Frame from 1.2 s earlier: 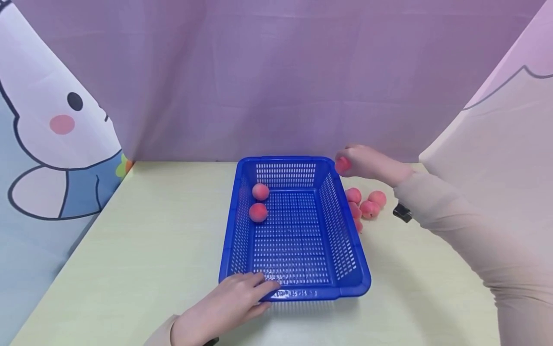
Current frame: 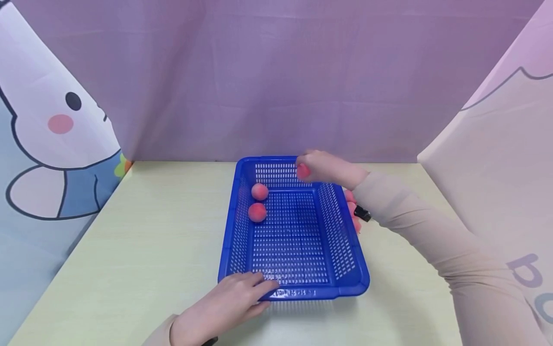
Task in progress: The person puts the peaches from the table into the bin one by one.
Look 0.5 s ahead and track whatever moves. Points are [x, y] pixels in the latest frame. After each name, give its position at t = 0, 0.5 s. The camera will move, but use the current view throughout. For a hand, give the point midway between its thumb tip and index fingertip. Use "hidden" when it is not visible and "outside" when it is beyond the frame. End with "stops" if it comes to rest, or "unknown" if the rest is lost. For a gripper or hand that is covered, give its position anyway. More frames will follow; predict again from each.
pink peach: [304, 172] [291, 181]
right hand: [297, 173] [286, 182]

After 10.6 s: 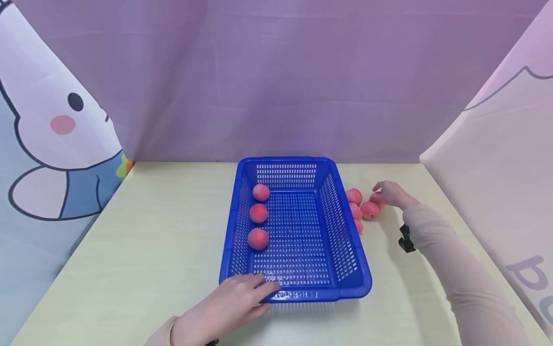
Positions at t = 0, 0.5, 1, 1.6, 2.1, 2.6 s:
pink peach: [378, 200] [378, 199] [380, 193] [380, 180] [372, 169] [360, 163]
right hand: [371, 195] [372, 194] [375, 187] [374, 174] [366, 165] [355, 158]

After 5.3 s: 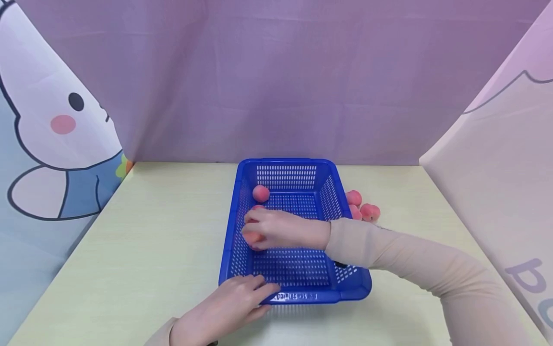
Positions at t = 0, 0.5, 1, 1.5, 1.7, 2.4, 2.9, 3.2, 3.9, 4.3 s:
pink peach: hidden [253, 249] [255, 257] [254, 262] stops

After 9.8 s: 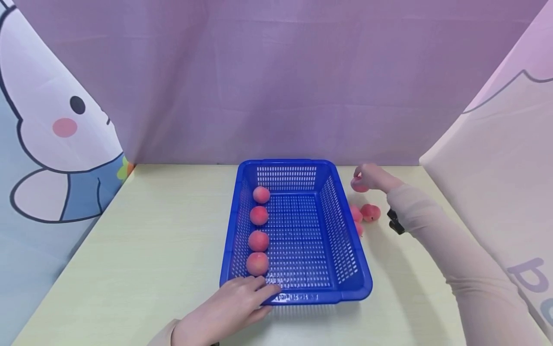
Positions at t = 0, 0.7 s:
pink peach: [359, 185] [358, 169]
right hand: [353, 180] [352, 166]

